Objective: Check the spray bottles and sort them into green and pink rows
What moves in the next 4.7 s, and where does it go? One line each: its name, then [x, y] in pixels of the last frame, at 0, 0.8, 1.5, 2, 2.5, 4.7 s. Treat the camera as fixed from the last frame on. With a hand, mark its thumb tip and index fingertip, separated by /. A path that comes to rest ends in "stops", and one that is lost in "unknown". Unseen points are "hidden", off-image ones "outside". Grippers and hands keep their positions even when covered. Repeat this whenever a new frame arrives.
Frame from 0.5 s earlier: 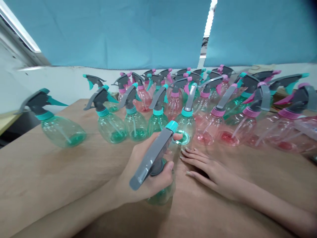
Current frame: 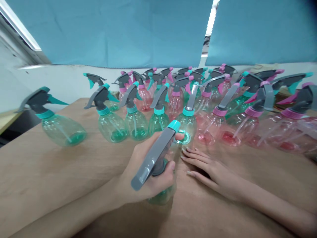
green spray bottle with grey and teal trigger: [159, 169] [158, 168] [155, 169] [155, 162] [155, 163] [156, 167]
left hand: [169, 163]/[182, 139] [168, 166]/[180, 144] [167, 163]/[171, 154] [167, 159]/[177, 132] [167, 159]/[177, 133] [174, 161]/[173, 130]

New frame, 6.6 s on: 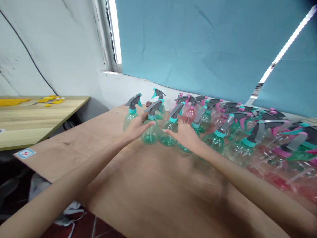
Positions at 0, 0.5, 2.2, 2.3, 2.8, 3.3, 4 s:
green spray bottle with grey and teal trigger: [151, 125] [151, 124] [189, 123] stops
green spray bottle with grey and teal trigger: [171, 128] [171, 130] [228, 179] stops
left hand: [155, 122]/[154, 116] [153, 121]/[149, 112] [241, 180]/[248, 148] [241, 179]/[245, 143] [243, 174]/[247, 160] [242, 179]/[253, 159] [239, 179]/[252, 156]
right hand: [166, 129]/[177, 117] [165, 134]/[175, 121] [232, 206]/[220, 179] stops

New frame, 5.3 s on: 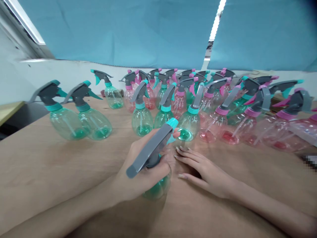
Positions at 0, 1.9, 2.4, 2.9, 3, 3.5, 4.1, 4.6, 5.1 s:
green spray bottle with grey and teal trigger: [155, 165] [156, 162] [156, 163] [156, 162] [156, 162] [157, 162] [158, 162] [157, 160] [157, 159]
left hand: [169, 161]/[180, 136] [168, 153]/[177, 131] [169, 151]/[176, 133] [171, 153]/[178, 133] [172, 155]/[179, 133] [172, 156]/[181, 132] [166, 157]/[179, 143] [167, 152]/[177, 139] [170, 148]/[178, 128]

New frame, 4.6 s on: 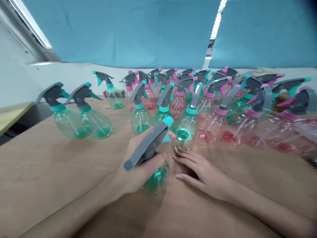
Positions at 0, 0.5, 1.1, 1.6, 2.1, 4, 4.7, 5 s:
left hand: [161, 152]/[172, 140] [165, 149]/[173, 129] [166, 150]/[174, 129] [166, 151]/[174, 128] [164, 150]/[176, 137] unknown

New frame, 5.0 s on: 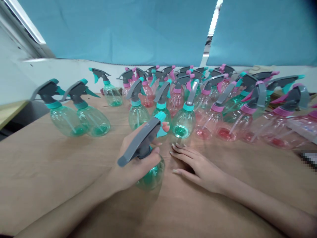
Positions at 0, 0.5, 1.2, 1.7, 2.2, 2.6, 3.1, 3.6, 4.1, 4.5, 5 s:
green spray bottle with grey and teal trigger: [147, 157] [147, 157] [145, 158] [147, 153] [148, 155] [146, 157] [142, 159] [107, 134] [114, 120] [112, 118] [113, 115]
green spray bottle with grey and teal trigger: [138, 111] [138, 111] [138, 111] [138, 111] [138, 111] [138, 111] [138, 111] [138, 111] [137, 116] [137, 115] [136, 122]
left hand: [159, 148]/[170, 130] [160, 147]/[171, 130] [156, 146]/[160, 139] [162, 139]/[163, 121] [169, 147]/[158, 119] [164, 155]/[150, 126] [153, 165]/[147, 157] [111, 136]/[107, 124] [114, 119]/[112, 107] [114, 119]/[106, 104] [92, 158]/[95, 139]
right hand: [176, 174]/[169, 154] [175, 174]/[169, 153] [176, 173]/[169, 154] [175, 173]/[170, 153] [175, 173]/[169, 153] [174, 173]/[169, 154] [164, 149]/[161, 138] [135, 122]/[141, 105] [129, 115]/[137, 103] [129, 115]/[137, 106] [127, 122]/[136, 116]

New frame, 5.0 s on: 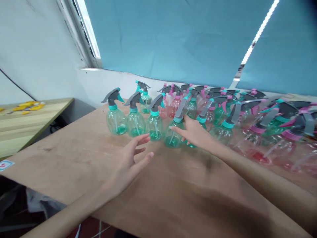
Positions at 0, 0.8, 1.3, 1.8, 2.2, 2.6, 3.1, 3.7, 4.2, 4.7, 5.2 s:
green spray bottle with grey and teal trigger: [176, 128] [199, 171] [203, 165] [206, 162] [204, 161] [204, 161] [204, 163] [203, 163] [202, 158] stops
left hand: [153, 151]/[149, 137] [225, 160]/[219, 139] [213, 155]/[220, 138] [218, 155]/[226, 139] [215, 155]/[221, 137] [216, 155]/[220, 137] [214, 157]/[223, 143] [212, 156]/[218, 153] [213, 148]/[216, 134] [212, 149]/[216, 137] [213, 149]/[218, 137]
right hand: [171, 127]/[176, 123] [193, 191]/[196, 162] [210, 196]/[201, 160] [213, 200]/[201, 162] [212, 197]/[200, 162] unknown

